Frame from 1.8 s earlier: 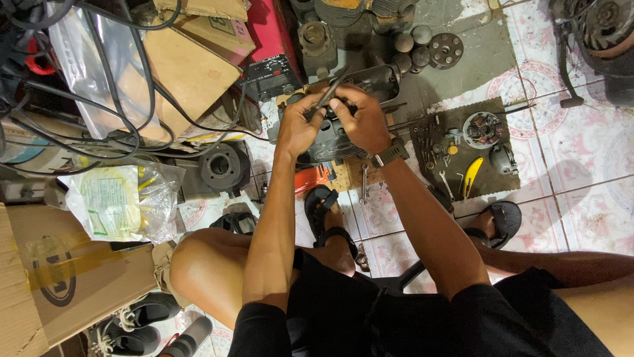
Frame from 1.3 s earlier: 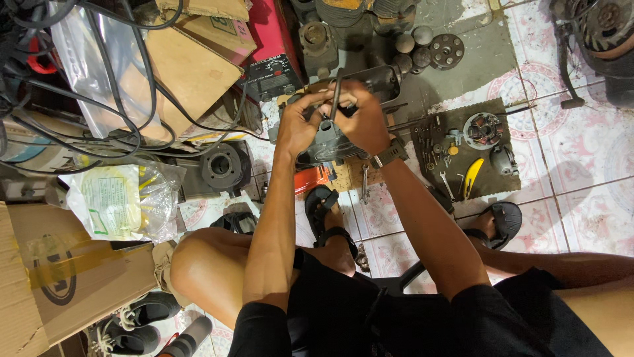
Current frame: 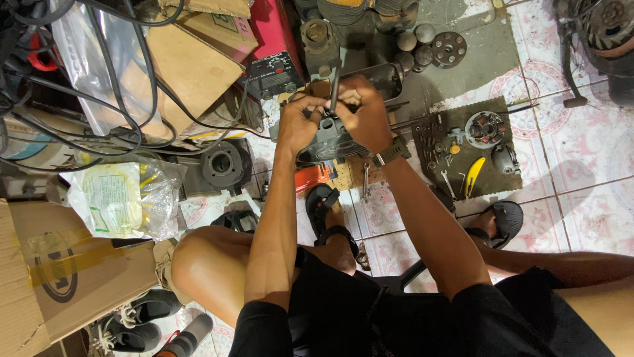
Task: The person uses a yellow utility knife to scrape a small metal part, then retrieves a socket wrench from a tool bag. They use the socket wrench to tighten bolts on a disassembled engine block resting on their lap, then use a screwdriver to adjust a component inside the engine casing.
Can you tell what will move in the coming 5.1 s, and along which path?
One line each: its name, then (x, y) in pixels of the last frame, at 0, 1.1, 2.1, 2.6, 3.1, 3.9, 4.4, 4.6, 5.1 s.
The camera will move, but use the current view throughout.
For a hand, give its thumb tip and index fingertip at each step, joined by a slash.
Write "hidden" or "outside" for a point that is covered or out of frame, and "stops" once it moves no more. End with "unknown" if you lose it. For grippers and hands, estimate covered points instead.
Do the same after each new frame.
metal T-handle socket wrench: (335, 93) (341, 93) (388, 78) (421, 74) (388, 80) (417, 82) (397, 46) (373, 36) (419, 41)
left hand: (321, 109)/(328, 104) (327, 126)/(323, 112) (340, 116)/(327, 115) (339, 110)/(327, 106) (335, 109)/(326, 102) (316, 105)/(319, 105) (327, 90)/(336, 82) (347, 70)/(355, 62) (341, 98)/(347, 80)
right hand: (331, 104)/(334, 95) (339, 97)/(336, 89) (393, 81)/(393, 74) (393, 86)/(394, 78) (371, 87)/(373, 78) (391, 84)/(396, 75) (388, 68)/(380, 62) (365, 73)/(366, 64) (391, 70)/(394, 69)

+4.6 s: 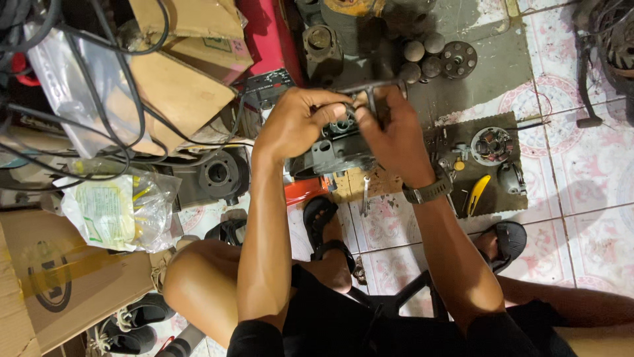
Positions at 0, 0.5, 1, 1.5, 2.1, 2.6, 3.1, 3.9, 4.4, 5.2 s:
metal T-handle socket wrench: (369, 91) (415, 90) (458, 124) (534, 149) (528, 168) (530, 164) (517, 154) (397, 186) (395, 200) (395, 200)
grey metal carburetor: (340, 121) (340, 121) (340, 121) (340, 121) (340, 121) (340, 121) (340, 121) (340, 121) (340, 121) (355, 114)
left hand: (345, 107)/(353, 99) (340, 124)/(347, 104) (349, 130)/(357, 113) (491, 148)/(498, 137) (431, 158)/(432, 156) (421, 156)/(418, 157) (420, 166)/(423, 165) (369, 195)/(367, 197) (375, 167)/(382, 171) (341, 136)/(345, 115)
right hand: (364, 110)/(366, 99) (393, 103)/(396, 101) (435, 128)/(440, 130) (499, 156)/(517, 162) (516, 166)/(522, 178) (513, 160)/(518, 174) (521, 154)/(505, 155) (396, 195)/(399, 187) (437, 148)/(437, 149) (366, 102)/(372, 99)

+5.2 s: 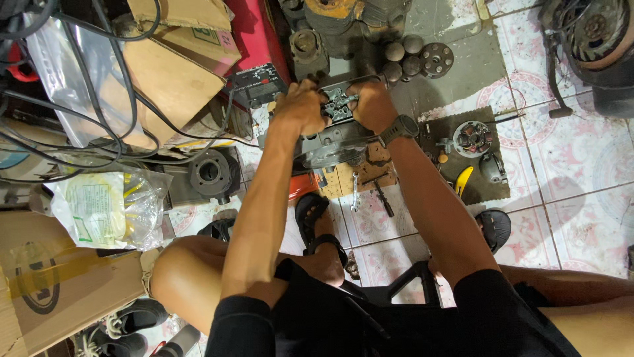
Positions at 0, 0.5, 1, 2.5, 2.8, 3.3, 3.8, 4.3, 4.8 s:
grey metal carburetor: (337, 104) (340, 99) (347, 65) (386, 178) (378, 177) (363, 177) (355, 181) (360, 176) (396, 173)
yellow and black screwdriver: (421, 199) (421, 199) (421, 199) (421, 199) (421, 199) (421, 199) (410, 195) (412, 194) (530, 153)
left hand: (323, 124)/(327, 104) (332, 115)/(330, 98) (340, 86)/(336, 59) (391, 207)/(368, 157) (380, 194)/(365, 166) (342, 172)/(352, 161) (328, 168)/(348, 167) (334, 170)/(348, 164) (361, 155)/(415, 148)
right hand: (348, 95)/(352, 91) (349, 97)/(348, 90) (368, 54)/(362, 45) (439, 172)/(436, 159) (525, 149)/(512, 140) (457, 169)/(446, 167) (405, 197)/(415, 192) (408, 199)/(417, 193) (513, 173)/(537, 144)

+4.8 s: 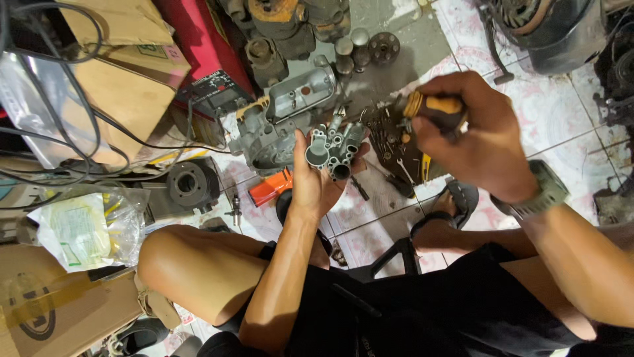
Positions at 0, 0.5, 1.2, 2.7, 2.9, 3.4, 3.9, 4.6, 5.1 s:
grey metal carburetor: (334, 147) (328, 161) (324, 160) (329, 158) (332, 159) (336, 164) stops
yellow and black screwdriver: (432, 107) (420, 152) (384, 171) (368, 174) (371, 174) (363, 174) (362, 170) (365, 165) (364, 162)
left hand: (299, 134)/(347, 122) (295, 154)/(335, 133) (290, 156)/(327, 133) (304, 163)/(315, 137) (307, 164)/(318, 138) (314, 163)/(323, 146) (317, 163)/(340, 155) (316, 161)/(345, 147) (318, 161)/(343, 147)
right hand: (415, 124)/(426, 96) (411, 166)/(421, 135) (375, 182)/(382, 158) (355, 181)/(366, 159) (356, 182)/(368, 161) (353, 187)/(371, 175) (357, 176)/(361, 159) (357, 172)/(355, 141) (357, 169)/(351, 145)

